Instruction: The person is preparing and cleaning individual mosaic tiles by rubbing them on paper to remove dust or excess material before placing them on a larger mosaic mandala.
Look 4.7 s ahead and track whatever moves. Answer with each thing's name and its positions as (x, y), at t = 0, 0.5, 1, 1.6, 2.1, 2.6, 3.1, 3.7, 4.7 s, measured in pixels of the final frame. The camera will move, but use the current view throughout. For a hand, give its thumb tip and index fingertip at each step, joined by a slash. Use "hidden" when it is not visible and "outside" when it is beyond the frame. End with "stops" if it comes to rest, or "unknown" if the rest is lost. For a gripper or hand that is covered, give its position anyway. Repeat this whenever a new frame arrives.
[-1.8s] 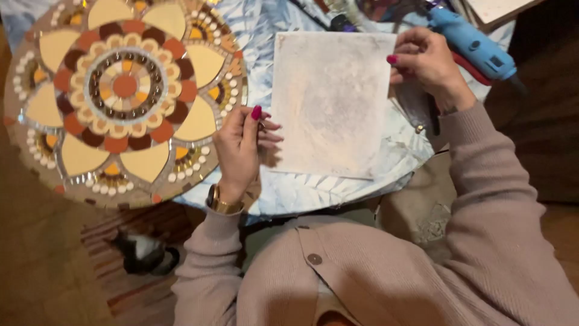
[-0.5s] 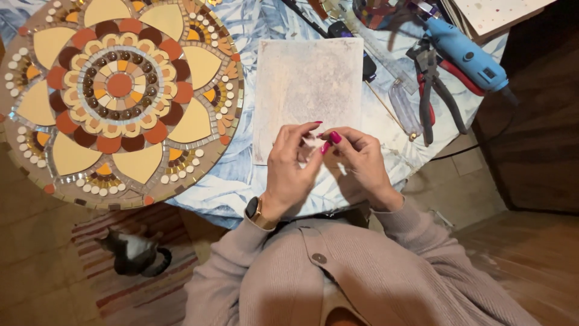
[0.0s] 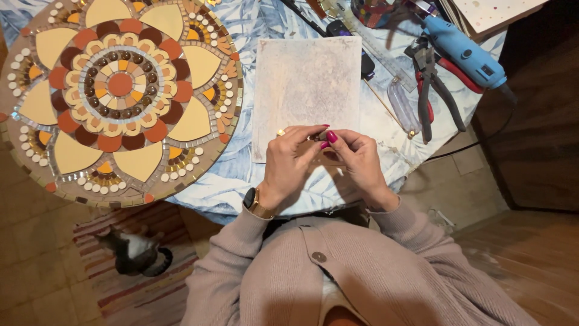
white sandpaper sheet: (307, 101) (307, 101) (307, 101) (307, 101) (307, 101) (307, 101) (307, 101) (307, 101) (312, 120)
small brown mosaic tile: (322, 137) (321, 138) (322, 139) (321, 148) (318, 161) hidden hidden hidden hidden
left hand: (321, 143)/(326, 128) (321, 144)/(325, 130) (322, 146)/(326, 132) (318, 156)/(319, 142) (317, 170)/(310, 150) (325, 213)/(324, 169) (313, 187)/(323, 172) (314, 190)/(322, 173) (284, 175)/(253, 133)
right hand: (328, 134)/(322, 134) (326, 135)/(321, 138) (327, 135)/(321, 140) (327, 139)/(324, 157) (316, 151)/(321, 165) (335, 154)/(341, 150) (293, 149)/(302, 150) (329, 163)/(337, 161) (294, 139)/(305, 140)

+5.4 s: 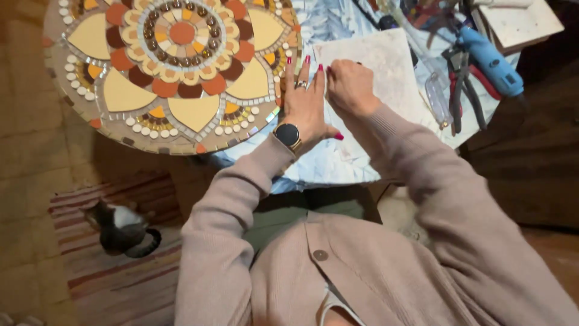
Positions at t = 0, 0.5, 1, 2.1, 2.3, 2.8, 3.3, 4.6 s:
left hand: (341, 134)/(319, 68) (344, 137)/(324, 71) (342, 137)/(323, 74) (346, 136)/(324, 70) (346, 136)/(326, 69) (347, 137)/(328, 70) (347, 137)/(327, 74) (351, 141)/(328, 74)
right hand: (330, 72)/(337, 77) (331, 84)/(338, 90) (330, 80)/(337, 87) (334, 88)/(343, 96) (344, 120)/(353, 124) (343, 116)/(349, 121) (343, 113)/(348, 121) (381, 113)/(380, 126)

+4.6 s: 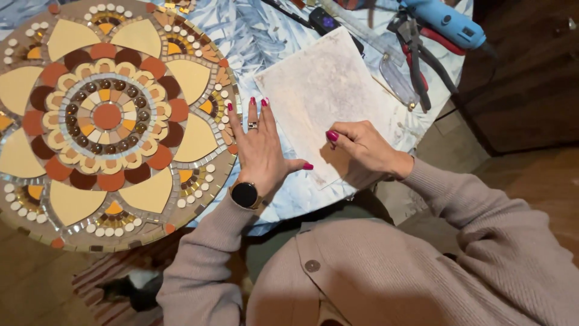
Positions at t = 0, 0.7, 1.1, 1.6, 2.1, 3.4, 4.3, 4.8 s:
left hand: (313, 165)/(265, 106) (314, 165)/(263, 109) (311, 164)/(262, 106) (310, 166)/(263, 108) (312, 163)/(264, 104) (317, 116)/(325, 128) (311, 115)/(319, 128) (307, 112)/(317, 118)
right hand: (329, 135)/(334, 147) (270, 97)/(278, 97) (307, 146)/(311, 143) (311, 153)/(317, 153) (322, 164)/(329, 164) (320, 124)/(329, 131) (327, 116)/(326, 131) (326, 113)/(326, 130)

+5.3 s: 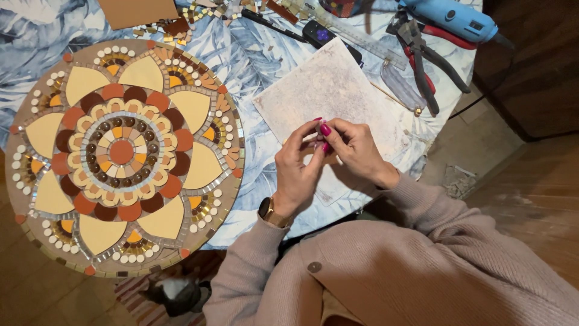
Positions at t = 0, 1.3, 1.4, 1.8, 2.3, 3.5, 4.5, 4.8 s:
small brown mosaic tile: (320, 137) (322, 140) (321, 141) (324, 142) (396, 99) hidden hidden hidden
left hand: (324, 146)/(318, 120) (323, 145)/(323, 128) (327, 147)/(324, 128) (330, 148)/(326, 131) (351, 180)/(331, 134) (362, 135)/(334, 95) (353, 115)/(356, 94) (356, 119)/(352, 94)
right hand: (324, 126)/(319, 139) (325, 132)/(321, 140) (326, 133)/(322, 141) (328, 134)/(324, 143) (403, 89)/(394, 98) (353, 92)/(358, 103) (349, 101)/(356, 116) (353, 106)/(357, 118)

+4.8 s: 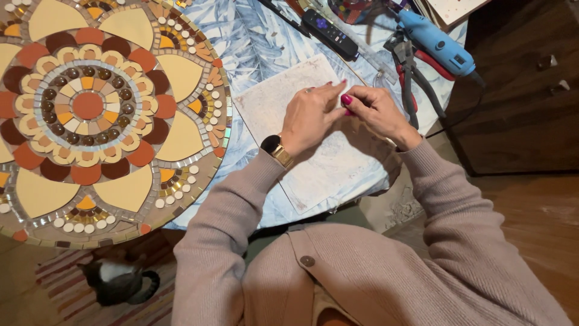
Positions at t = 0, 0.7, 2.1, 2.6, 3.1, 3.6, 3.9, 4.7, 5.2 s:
left hand: (345, 111)/(344, 86) (345, 152)/(316, 95) (344, 151)/(316, 90) (349, 165)/(317, 102) (332, 151)/(300, 87) (335, 150)/(305, 84) (331, 152)/(303, 88) (332, 149)/(303, 87) (335, 151)/(308, 86)
right hand: (345, 97)/(346, 110) (347, 112)/(352, 114) (364, 120)/(365, 130) (328, 87)/(336, 87) (341, 107)/(345, 105) (360, 130)/(364, 134) (314, 66)/(321, 67) (317, 73)/(321, 72) (314, 74)/(324, 76)

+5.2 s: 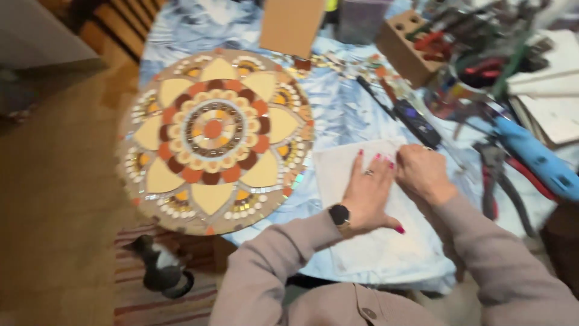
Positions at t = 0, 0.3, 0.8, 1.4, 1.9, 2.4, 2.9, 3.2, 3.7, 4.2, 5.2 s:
right hand: (398, 159)/(407, 162) (416, 222)/(422, 225) (396, 148)/(405, 150) (394, 138)/(401, 138) (443, 208)/(443, 218) (441, 199)/(438, 212) (410, 185)/(417, 192) (406, 163)/(410, 172) (399, 148)/(405, 151) (412, 186)/(418, 191) (412, 193)/(421, 192)

